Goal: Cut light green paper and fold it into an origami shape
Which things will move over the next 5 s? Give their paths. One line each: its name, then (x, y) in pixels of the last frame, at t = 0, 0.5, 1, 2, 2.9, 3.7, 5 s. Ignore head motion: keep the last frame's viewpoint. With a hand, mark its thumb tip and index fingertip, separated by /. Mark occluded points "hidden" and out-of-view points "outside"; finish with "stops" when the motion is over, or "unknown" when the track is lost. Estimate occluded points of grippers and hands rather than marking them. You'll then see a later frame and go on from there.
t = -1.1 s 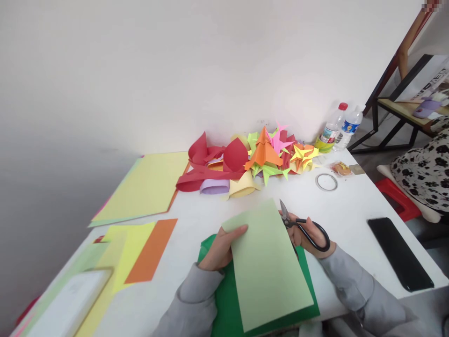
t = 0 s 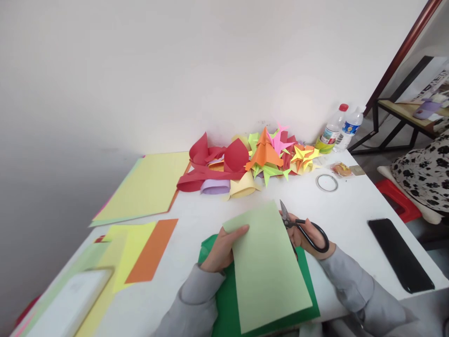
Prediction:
black-handled scissors: (297, 228) (298, 227) (299, 226) (299, 226) (299, 225) (303, 220) (301, 230)
light green paper sheet: (266, 264) (264, 262) (267, 261) (270, 260) (270, 258) (265, 254) (261, 259)
left hand: (250, 226)/(248, 213) (248, 225)/(245, 211) (251, 226)/(249, 213) (249, 225)/(252, 223) (249, 224)/(251, 222) (245, 223)/(247, 218) (244, 224)/(248, 219)
right hand: (306, 217)/(273, 214) (308, 214)/(275, 210) (306, 215)/(275, 212) (309, 214)/(276, 214) (310, 212)/(276, 212) (319, 206)/(285, 199) (314, 216)/(278, 213)

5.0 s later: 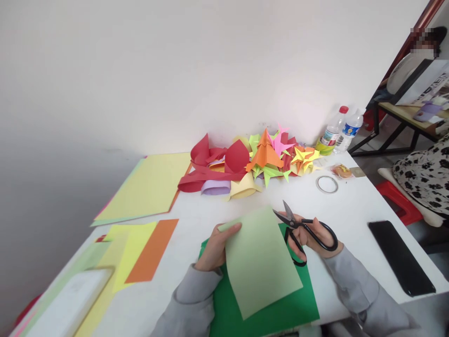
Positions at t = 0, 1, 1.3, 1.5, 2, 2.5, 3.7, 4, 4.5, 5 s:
black-handled scissors: (300, 230) (300, 230) (300, 229) (300, 229) (321, 201) (330, 191) (334, 191) stops
light green paper sheet: (260, 260) (263, 265) (263, 264) (263, 265) (259, 254) (260, 246) (270, 240) (276, 233) (282, 227) (280, 229)
light green paper sheet: hidden hidden hidden hidden hidden hidden hidden (246, 252) (145, 235) (154, 234)
left hand: (244, 225)/(248, 220) (248, 227)/(253, 225) (248, 227)/(253, 226) (248, 226)/(253, 224) (243, 221)/(245, 216) (244, 226)/(247, 216) (243, 224)/(249, 215) (232, 222)/(238, 220) (141, 215)/(137, 214) unknown
right hand: (314, 217)/(278, 213) (312, 217)/(278, 211) (313, 215)/(278, 210) (315, 215)/(279, 210) (313, 198)/(319, 193) (326, 194)/(333, 186) (291, 215)/(284, 223) (293, 213)/(293, 220) (299, 207)/(296, 210) (298, 207)/(297, 213)

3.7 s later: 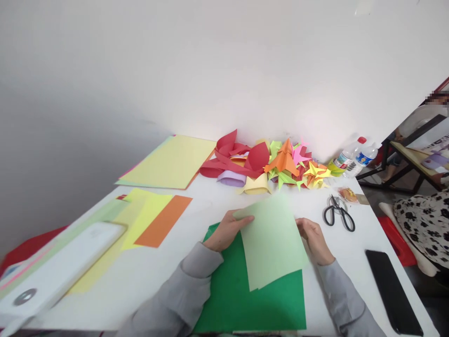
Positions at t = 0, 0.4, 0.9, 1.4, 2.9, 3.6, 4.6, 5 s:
light green paper sheet: (275, 240) (279, 235) (285, 232) (283, 233) (270, 233) (291, 250) (276, 215) (279, 215)
light green paper sheet: hidden (253, 244) (165, 205) (172, 207) stops
left hand: (255, 218)/(259, 212) (247, 213)/(249, 214) (166, 186)/(163, 185) unknown
right hand: (298, 221)/(289, 228) (299, 221)/(297, 228) (305, 216)/(301, 219) (305, 216)/(301, 222) (287, 242)/(284, 234) (312, 228)/(298, 232) (301, 232)/(302, 225) (303, 222)/(304, 220)

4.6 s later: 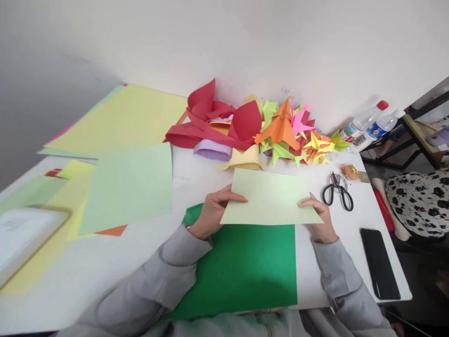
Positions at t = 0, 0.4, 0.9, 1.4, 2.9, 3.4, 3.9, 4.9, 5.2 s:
left hand: (248, 210)/(246, 201) (251, 206)/(250, 202) (253, 203)/(240, 204) (250, 198)/(247, 198) (250, 198)/(247, 198) (251, 198)/(249, 196) (255, 206)/(254, 190) (254, 200)/(255, 196) (254, 199)/(253, 197)
right hand: (298, 216)/(300, 208) (302, 205)/(302, 202) (299, 202)/(309, 191) (299, 203)/(303, 199) (299, 204)/(302, 205) (299, 204)/(306, 208) stops

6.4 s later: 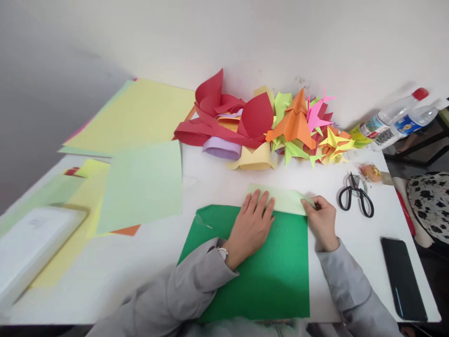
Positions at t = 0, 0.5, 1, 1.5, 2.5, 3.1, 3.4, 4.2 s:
left hand: (273, 217)/(274, 201) (265, 218)/(273, 203) (263, 217)/(273, 204) (262, 217)/(273, 203) (263, 218)/(272, 203) (271, 220)/(276, 205) stops
right hand: (304, 200)/(306, 207) (303, 202)/(306, 207) (303, 203)/(306, 207) (303, 203)/(306, 207) (303, 203)/(307, 208) (312, 197)/(325, 194) (311, 199)/(325, 192) (312, 200)/(317, 199)

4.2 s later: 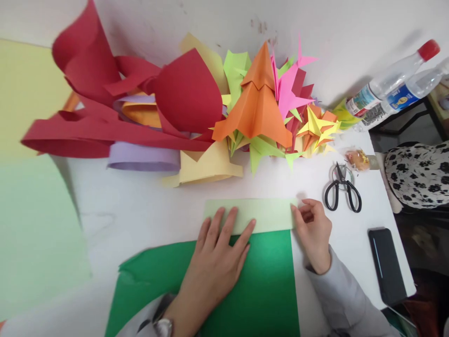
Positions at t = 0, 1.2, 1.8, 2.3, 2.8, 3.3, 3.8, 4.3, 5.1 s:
left hand: (250, 245)/(255, 223) (253, 246)/(258, 224) (257, 253)/(261, 224) (258, 254)/(260, 223) (254, 250)/(258, 224) (253, 249)/(257, 225) (257, 254)/(261, 226) (261, 263)/(265, 228) (257, 271)/(248, 223)
right hand: (295, 207)/(301, 204) (296, 206)/(298, 215) (258, 251)/(256, 232) (258, 249)/(257, 230) (259, 247)/(257, 228) (272, 230)/(280, 210) (270, 231)/(279, 211) (256, 262)/(264, 217) (262, 252)/(276, 212)

